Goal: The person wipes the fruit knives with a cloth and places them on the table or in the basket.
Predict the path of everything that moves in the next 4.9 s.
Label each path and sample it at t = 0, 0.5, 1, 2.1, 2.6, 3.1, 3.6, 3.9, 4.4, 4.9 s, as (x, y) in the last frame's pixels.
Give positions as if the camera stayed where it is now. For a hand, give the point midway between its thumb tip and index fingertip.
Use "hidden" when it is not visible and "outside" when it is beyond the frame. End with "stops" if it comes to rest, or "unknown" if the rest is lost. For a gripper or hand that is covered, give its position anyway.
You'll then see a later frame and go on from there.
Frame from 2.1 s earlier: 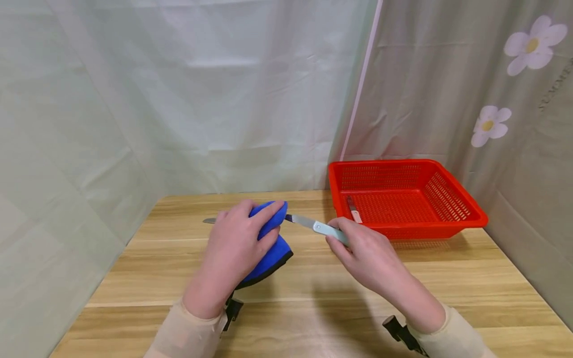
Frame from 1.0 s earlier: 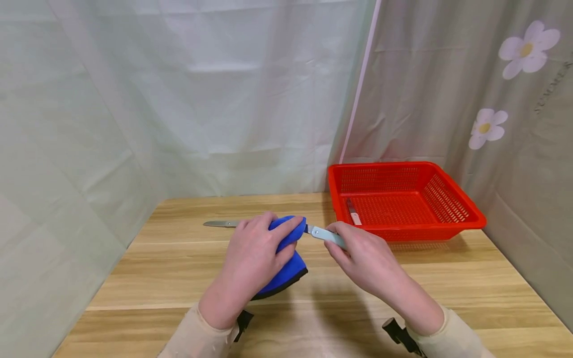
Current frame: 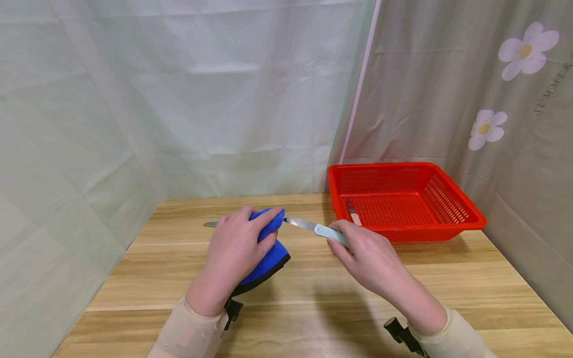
blue cloth with black trim: (269, 255) (267, 253) (274, 257) (297, 273) (293, 270) (283, 263) (273, 258) (267, 255) (294, 267) (295, 270)
left hand: (268, 222) (266, 220) (273, 223) (301, 242) (297, 240) (285, 233) (272, 226) (267, 223) (297, 237) (299, 239)

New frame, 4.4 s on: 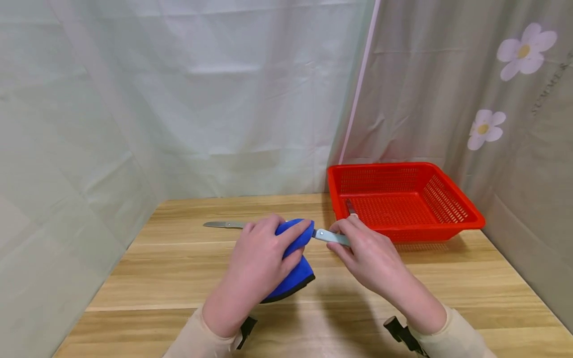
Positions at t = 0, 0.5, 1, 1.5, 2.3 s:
blue cloth with black trim: (295, 267) (296, 271) (286, 266) (276, 260) hidden
left hand: (297, 237) (300, 239) (288, 234) (276, 228) unknown

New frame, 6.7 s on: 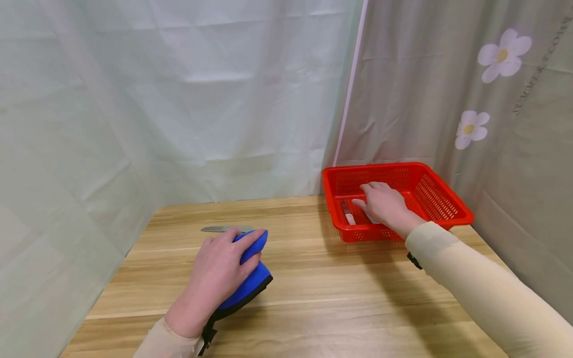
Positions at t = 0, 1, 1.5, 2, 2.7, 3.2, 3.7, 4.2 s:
blue cloth with black trim: (252, 275) (230, 277) (216, 278) (205, 282) (198, 285) (199, 285) stops
fruit knife with gray-green handle: (225, 229) (225, 229) (225, 229) (225, 229) (225, 229) (227, 221) (226, 220) (238, 220)
left hand: (252, 243) (227, 244) (212, 245) (199, 247) (193, 251) (194, 253) (194, 253) (198, 252)
right hand: (350, 196) (307, 202) (281, 213) (257, 227) (243, 239) (236, 245) (236, 246) (247, 246)

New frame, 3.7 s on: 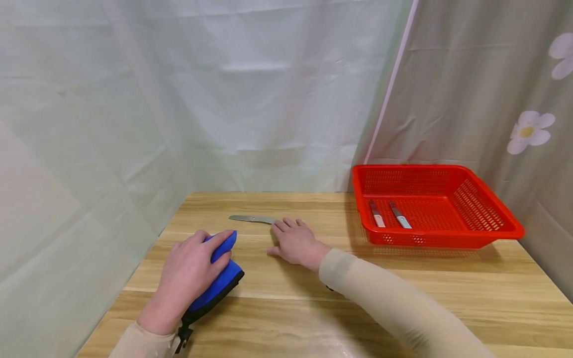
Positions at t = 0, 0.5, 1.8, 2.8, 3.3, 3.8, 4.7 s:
blue cloth with black trim: (224, 275) (228, 275) (253, 269) (258, 269) (260, 268) (258, 269) (273, 263)
fruit knife with gray-green handle: (255, 219) (266, 219) (305, 235) (314, 235) (313, 234) (312, 234) (319, 236)
left hand: (220, 243) (225, 243) (252, 236) (258, 237) (259, 237) (258, 237) (273, 229)
right hand: (260, 238) (271, 239) (309, 260) (308, 240) (308, 236) (309, 235) (313, 241)

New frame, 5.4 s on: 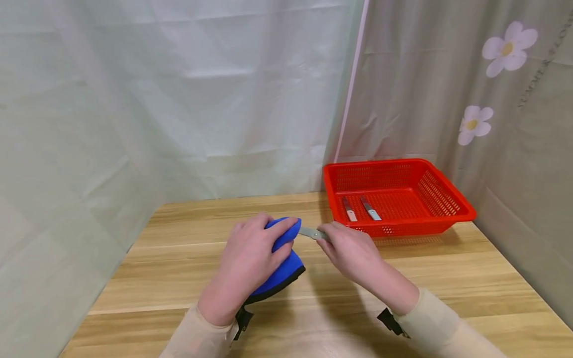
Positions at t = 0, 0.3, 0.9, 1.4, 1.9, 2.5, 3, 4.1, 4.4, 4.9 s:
blue cloth with black trim: (284, 264) (294, 263) (296, 267) (291, 264) (283, 259) (272, 253) (287, 258) (290, 265) (285, 261) (276, 256)
left hand: (284, 233) (296, 233) (299, 235) (293, 233) (284, 228) (272, 222) (289, 229) (294, 234) (287, 230) (276, 224)

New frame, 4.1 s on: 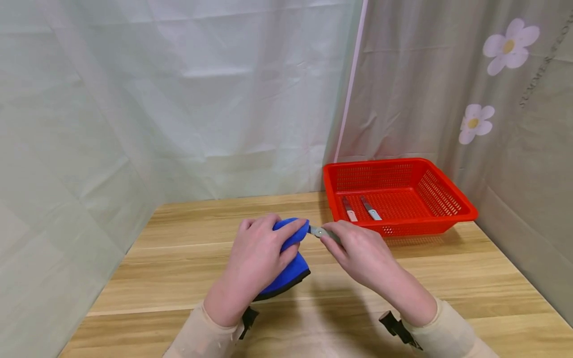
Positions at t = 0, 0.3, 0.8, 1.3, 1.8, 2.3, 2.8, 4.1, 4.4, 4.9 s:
blue cloth with black trim: (289, 266) (284, 261) (275, 256) (271, 253) (277, 254) (283, 259) (297, 270) (289, 266) (283, 261) (273, 255)
left hand: (293, 234) (287, 230) (275, 224) (270, 221) (277, 223) (284, 227) (300, 239) (293, 234) (285, 230) (272, 223)

